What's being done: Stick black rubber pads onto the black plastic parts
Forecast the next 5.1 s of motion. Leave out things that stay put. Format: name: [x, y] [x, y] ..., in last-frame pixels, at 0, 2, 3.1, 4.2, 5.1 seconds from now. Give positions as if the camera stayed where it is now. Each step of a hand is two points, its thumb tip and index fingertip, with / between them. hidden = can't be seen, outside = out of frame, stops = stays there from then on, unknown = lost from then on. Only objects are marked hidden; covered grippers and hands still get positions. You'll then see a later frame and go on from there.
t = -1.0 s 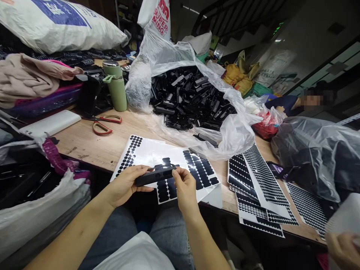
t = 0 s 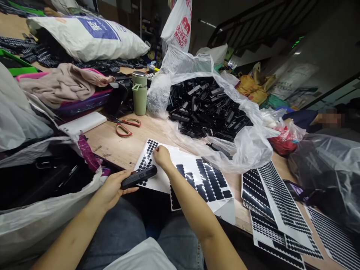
black plastic part: hidden [149, 134] [151, 167] [165, 176] [170, 179]
left hand: [133, 172]/[137, 171] [144, 129]/[144, 127] [150, 159]/[150, 156] [161, 168]/[161, 167] [166, 170]/[166, 167]
right hand: [156, 152]/[155, 153] [167, 149]/[165, 149] [161, 162]/[160, 165] [183, 165]/[183, 167] [185, 175]/[185, 178]

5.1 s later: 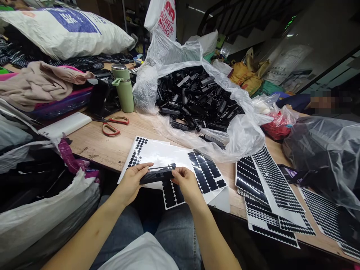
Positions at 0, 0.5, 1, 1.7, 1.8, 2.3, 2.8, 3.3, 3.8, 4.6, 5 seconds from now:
black plastic part: hidden hidden hidden [162, 111] [141, 114] [127, 153] [140, 164] [154, 177] [153, 176] [156, 179] [156, 180]
left hand: [152, 166]/[154, 163] [145, 165]/[147, 161] [139, 138]/[135, 128] [163, 121]/[159, 116] [147, 122]/[142, 118] [131, 161]/[128, 149] [145, 171]/[144, 158] [154, 183]/[155, 172] [153, 182]/[154, 171] [157, 189]/[167, 172] [158, 189]/[167, 172]
right hand: [172, 170]/[174, 173] [172, 169]/[179, 168] [172, 167]/[175, 166] [164, 161]/[163, 163] [149, 159]/[147, 159] [149, 155]/[147, 158] [150, 162]/[149, 166] [170, 163]/[175, 161] [174, 164]/[173, 166] [162, 180]/[162, 185] [163, 180]/[162, 184]

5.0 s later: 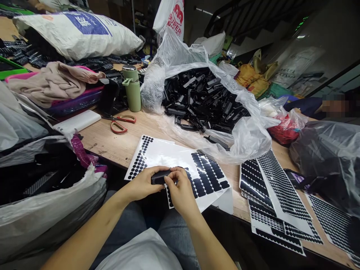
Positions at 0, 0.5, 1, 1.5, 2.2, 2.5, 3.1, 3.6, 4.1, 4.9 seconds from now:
black plastic part: [162, 176] [100, 162] hidden hidden hidden hidden hidden hidden hidden hidden
black plastic part: hidden hidden hidden hidden [133, 157] [136, 170] [145, 171] [153, 169] [156, 173] [157, 177]
left hand: [164, 186]/[172, 170] [93, 176]/[93, 151] [163, 135]/[159, 128] [180, 114]/[176, 112] [135, 162]/[134, 151] [141, 174]/[141, 161] [147, 178]/[147, 166] [154, 174]/[153, 164] [154, 178]/[156, 167] [155, 184]/[158, 171]
right hand: [169, 177]/[167, 180] [159, 172]/[171, 164] [174, 173]/[177, 172] [201, 171]/[201, 175] [151, 162]/[150, 165] [148, 163]/[147, 167] [161, 163]/[163, 161] [178, 168]/[179, 168] [174, 168]/[176, 172] [175, 172]/[176, 176]

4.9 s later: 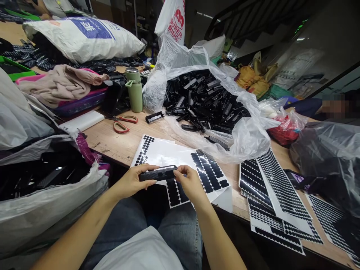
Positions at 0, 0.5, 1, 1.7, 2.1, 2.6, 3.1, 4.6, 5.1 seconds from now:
black plastic part: [157, 174] [10, 168] hidden hidden hidden hidden hidden hidden hidden
black plastic part: [155, 117] [155, 117] [155, 117] [155, 117] [155, 117] [155, 117] [155, 115] [154, 162] [148, 161]
sheet of round black pads: [154, 155] [154, 155] [154, 161] [157, 157] [179, 158] [181, 166] [177, 163] stops
sheet of oval black pads: [196, 177] [196, 177] [195, 178] [189, 167] [227, 164] [209, 170] [205, 171] [209, 169] [209, 169]
left hand: [155, 181]/[159, 169] [29, 173]/[14, 143] [139, 159]/[137, 157] [146, 155]/[144, 149] [171, 159]/[167, 153] [169, 161]/[169, 156] [155, 118]/[155, 117] [153, 162]/[149, 155] [152, 163]/[149, 156]
right hand: [175, 169]/[176, 173] [171, 163]/[176, 161] [176, 188]/[179, 170] [211, 164]/[215, 162] [258, 177]/[253, 171] [233, 182]/[230, 181] [227, 168]/[232, 166] [172, 157]/[171, 161] [159, 159]/[158, 161]

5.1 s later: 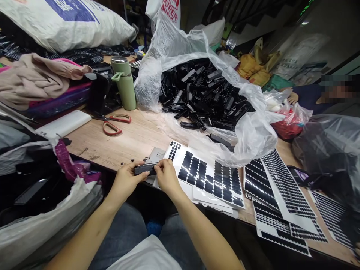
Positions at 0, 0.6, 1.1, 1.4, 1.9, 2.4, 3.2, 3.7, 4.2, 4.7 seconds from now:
black plastic part: [145, 168] [152, 169] [180, 174] [178, 175] [181, 174] [181, 174] [180, 175] [172, 172] hidden hidden
left hand: [149, 172]/[146, 162] [151, 171]/[146, 163] [177, 176]/[173, 166] [174, 177]/[171, 167] [175, 177]/[171, 167] [175, 177]/[171, 167] [175, 177]/[171, 167] [162, 175]/[157, 164] [142, 138]/[135, 124] [180, 111]/[182, 101]
right hand: [157, 166]/[156, 169] [171, 163]/[177, 159] [204, 162]/[207, 163] [204, 161]/[206, 160] [197, 170]/[197, 175] [192, 174]/[191, 178] [191, 175]/[190, 177] [194, 173]/[199, 175] [202, 168]/[202, 171] [226, 150]/[225, 155]

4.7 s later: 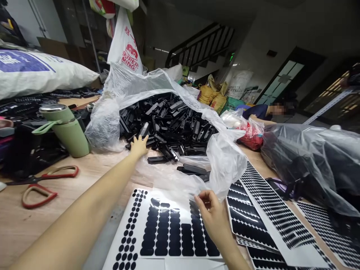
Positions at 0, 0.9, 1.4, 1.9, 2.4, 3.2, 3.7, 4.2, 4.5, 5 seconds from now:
black plastic part: hidden [101, 216] [86, 240] [88, 243] [102, 239] [100, 248] [100, 248] [101, 247] [97, 239] [93, 223]
black plastic part: hidden [82, 216] [71, 228] [71, 232] [78, 230] [85, 232] [85, 233] [84, 235] [76, 230] [82, 239]
left hand: [148, 148]/[148, 137] [88, 228]/[90, 225] [85, 241]/[83, 236] [86, 247]/[82, 239] [84, 256]/[87, 239] [87, 259]/[95, 239] [86, 260]/[94, 242] [85, 262]/[94, 243] [81, 250]/[84, 237] unknown
right hand: [197, 196]/[199, 200] [146, 202]/[144, 203] [105, 226]/[102, 234] [106, 229]/[104, 238] [163, 209]/[170, 206] [127, 237]/[134, 237] [126, 234]/[132, 238] [127, 233]/[130, 240] [133, 219]/[138, 214] [147, 197]/[144, 199]

